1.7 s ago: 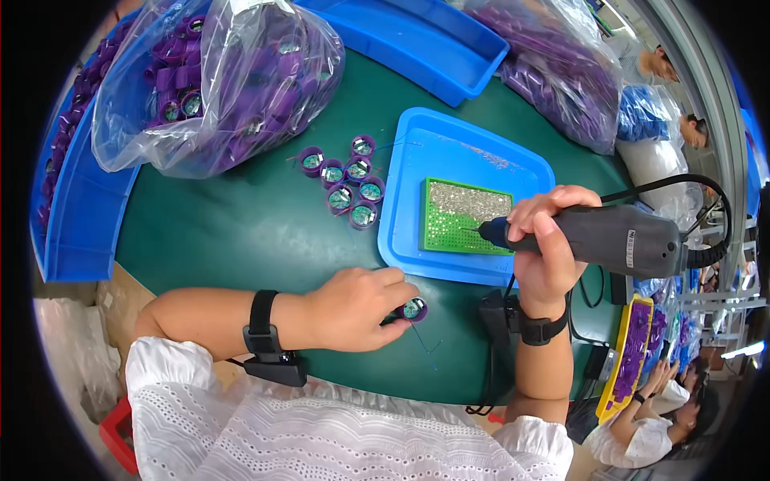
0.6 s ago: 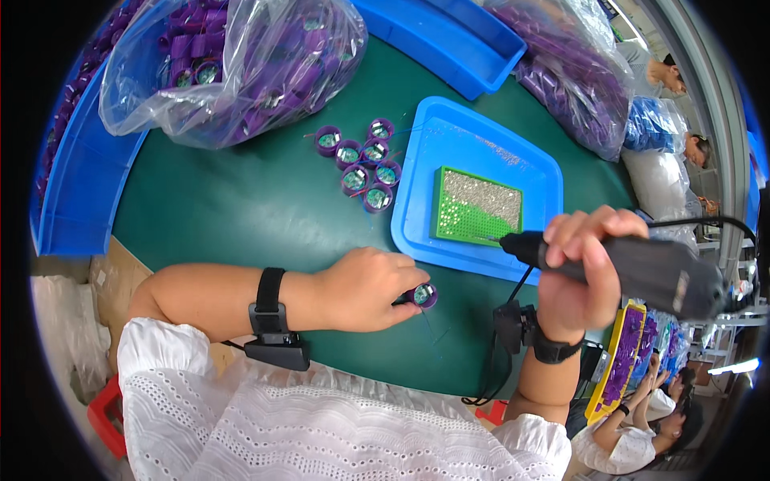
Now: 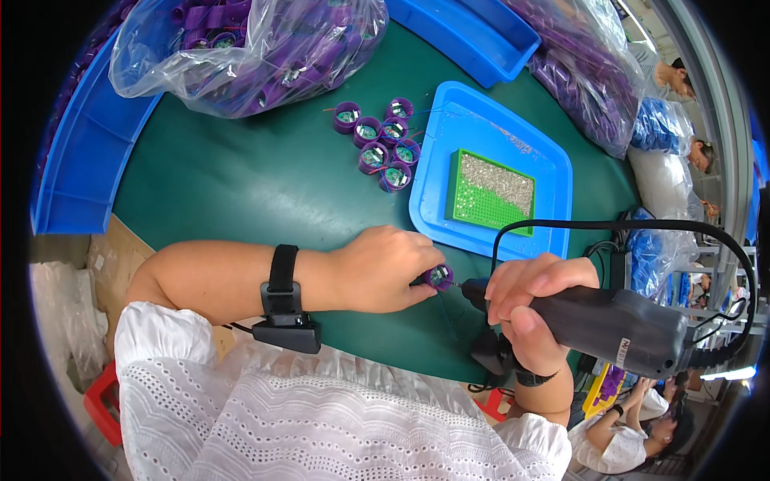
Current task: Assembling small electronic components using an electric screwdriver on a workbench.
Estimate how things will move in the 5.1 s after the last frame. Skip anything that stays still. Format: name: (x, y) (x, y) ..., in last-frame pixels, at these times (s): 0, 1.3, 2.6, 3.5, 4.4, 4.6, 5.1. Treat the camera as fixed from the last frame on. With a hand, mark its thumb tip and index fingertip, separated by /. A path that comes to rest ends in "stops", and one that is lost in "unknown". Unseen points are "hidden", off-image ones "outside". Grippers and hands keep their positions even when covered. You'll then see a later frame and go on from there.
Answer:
dark gray electric screwdriver: (590, 320) (581, 310) (608, 216) (638, 279) (585, 292) (580, 296) (587, 296)
right hand: (508, 310)/(542, 282) (479, 302)/(511, 285) (567, 188)/(588, 170) (615, 270)/(637, 235) (523, 284)/(551, 252) (510, 283)/(545, 260) (520, 283)/(555, 259)

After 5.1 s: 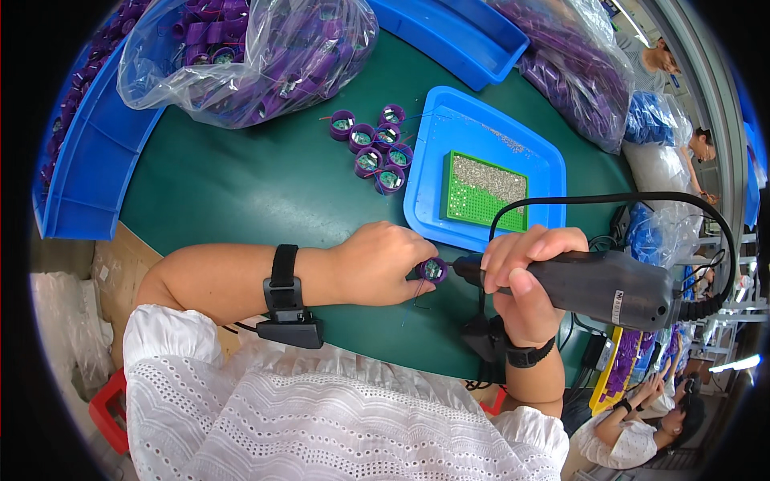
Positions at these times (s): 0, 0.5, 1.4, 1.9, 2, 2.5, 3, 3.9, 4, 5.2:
dark gray electric screwdriver: (575, 284) (579, 291) (573, 298) (575, 305) (573, 302) (570, 292) (564, 291) (556, 266) (598, 297) (639, 255)
purple round housing with circuit board: (342, 124) (342, 124) (342, 124) (342, 124) (342, 124) (342, 124) (342, 124) (342, 124) (342, 124) (365, 263)
right hand: (508, 274)/(541, 249) (509, 283)/(547, 256) (505, 292)/(542, 268) (505, 296)/(541, 273) (505, 296)/(543, 269) (502, 286)/(538, 259) (484, 281)/(521, 257) (477, 263)/(506, 234) (539, 294)/(564, 251) (608, 235)/(627, 212)

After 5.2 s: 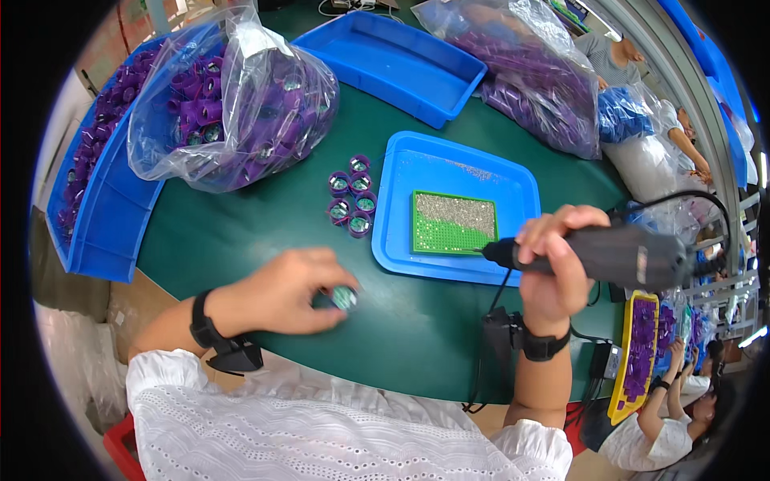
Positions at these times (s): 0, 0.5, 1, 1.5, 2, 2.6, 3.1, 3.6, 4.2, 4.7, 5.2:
dark gray electric screwdriver: (596, 254) (549, 224) (542, 222) (552, 234) (520, 313) (504, 318) (503, 312) (498, 284) (526, 254) (539, 258) (538, 230)
purple round housing with circuit board: (343, 298) (401, 306) (399, 304) (401, 300) (401, 299) (402, 299) (402, 299) (402, 300) (406, 297) (398, 303) (395, 303)
left hand: (342, 317)/(354, 290) (397, 322)/(400, 294) (395, 320)/(395, 297) (398, 317)/(401, 292) (399, 315)/(403, 288) (401, 316)/(403, 289) (400, 315)/(403, 291) (397, 314)/(396, 299) (403, 314)/(401, 292) (398, 318)/(388, 292) (395, 319)/(395, 298)
right hand: (556, 241)/(575, 214) (497, 216)/(514, 191) (487, 215)/(504, 190) (497, 225)/(524, 198) (460, 315)/(491, 285) (441, 313)/(464, 294) (437, 309)/(462, 289) (432, 291)/(457, 268) (461, 268)/(476, 225) (490, 260)/(517, 226) (497, 218)/(515, 196)

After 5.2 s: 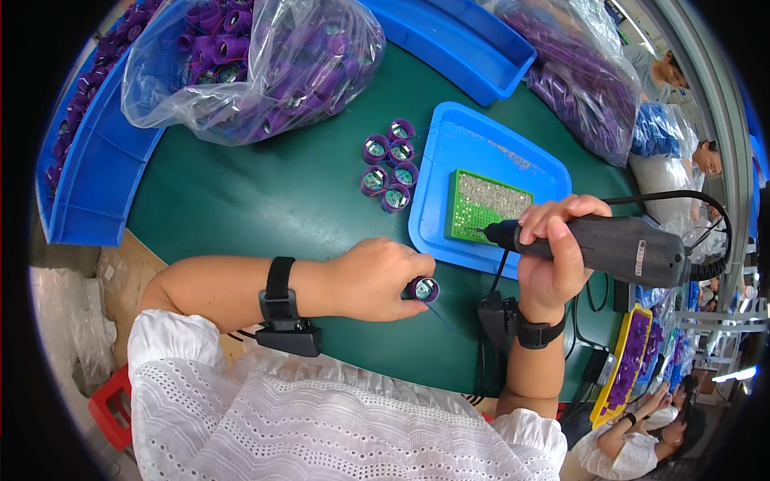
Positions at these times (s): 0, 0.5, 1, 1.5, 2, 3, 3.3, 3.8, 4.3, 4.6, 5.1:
dark gray electric screwdriver: (596, 244) (592, 242) (597, 249) (578, 331) (558, 332) (560, 287) (581, 315) (644, 355) (622, 268) (604, 256) (595, 251)
purple round housing with circuit board: (374, 180) (374, 180) (374, 180) (374, 180) (374, 180) (374, 180) (374, 180) (374, 180) (375, 182) (392, 281) (426, 287)
left hand: (418, 305)/(420, 282) (420, 306)/(420, 279) (420, 304)/(424, 279) (422, 301)/(427, 275) (422, 302)/(420, 281) (424, 300)/(424, 280) (428, 306)/(434, 282) outside (368, 202)/(368, 170) (379, 291)/(394, 264) (415, 302)/(428, 272)
right hand: (558, 223)/(578, 204) (553, 221)/(572, 201) (555, 228)/(577, 206) (528, 330)/(565, 298) (490, 321)/(522, 298) (477, 286)/(508, 264) (518, 320)/(551, 279) (647, 358)/(676, 324) (590, 245)/(609, 218) (562, 230)/(584, 209) (545, 227)/(567, 207)

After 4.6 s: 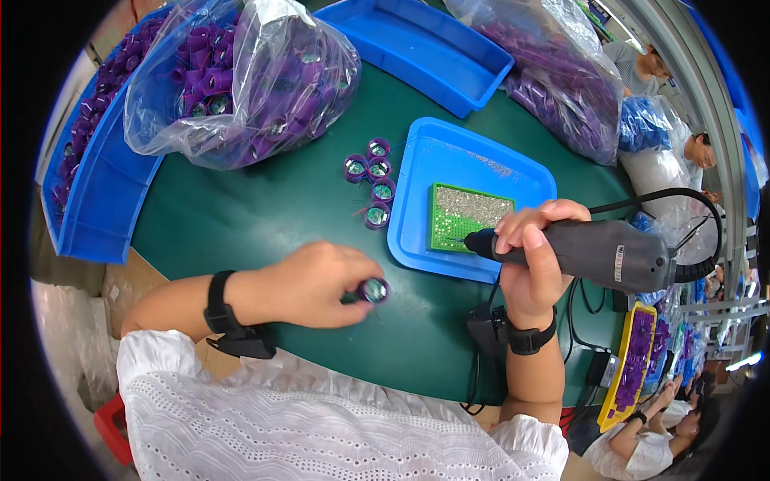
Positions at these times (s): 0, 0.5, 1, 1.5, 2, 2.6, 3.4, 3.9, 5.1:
dark gray electric screwdriver: (577, 250) (566, 245) (560, 243) (578, 262) (546, 308) (542, 303) (535, 307) (520, 290) (578, 240)
purple round housing with circuit board: (374, 290) (410, 296) (412, 294) (412, 295) (412, 292) (411, 293) (411, 293) (412, 293) (404, 296)
left hand: (364, 300)/(377, 274) (401, 311)/(412, 281) (403, 310)/(402, 286) (406, 313)/(403, 291) (410, 311)/(412, 282) (409, 311)/(410, 284) (408, 311)/(407, 288) (407, 310)/(406, 289) (401, 320)/(404, 289)
right hand: (531, 229)/(553, 206) (513, 227)/(534, 205) (510, 223)/(531, 202) (535, 246)/(564, 219) (497, 307)/(527, 275) (491, 300)/(519, 270) (469, 301)/(501, 274) (444, 293)/(473, 271) (525, 225)/(546, 200)

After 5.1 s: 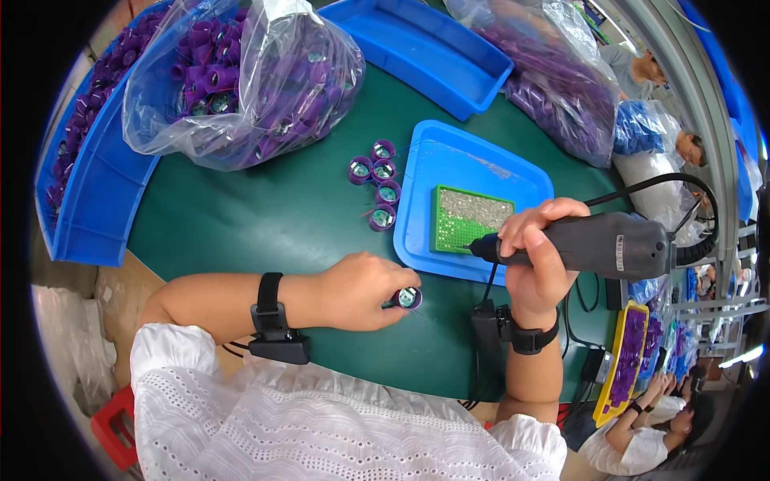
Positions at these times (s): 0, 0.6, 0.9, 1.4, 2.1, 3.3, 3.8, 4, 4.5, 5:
dark gray electric screwdriver: (580, 244) (568, 243) (569, 244) (567, 244) (567, 246) (564, 296) (571, 299) (571, 300) (571, 301) (576, 292)
left hand: (405, 321)/(407, 291) (398, 312)/(410, 282) (401, 312)/(409, 286) (405, 309)/(407, 288) (406, 311)/(406, 288) (418, 257)/(416, 275) (415, 258)/(416, 276) (414, 260)/(417, 276) (419, 257)/(420, 277) (420, 270)/(415, 286)
right hand: (531, 230)/(550, 205) (519, 228)/(539, 206) (515, 231)/(537, 208) (517, 232)/(539, 208) (522, 233)/(544, 213) (556, 308)/(584, 270) (567, 314)/(591, 269) unknown

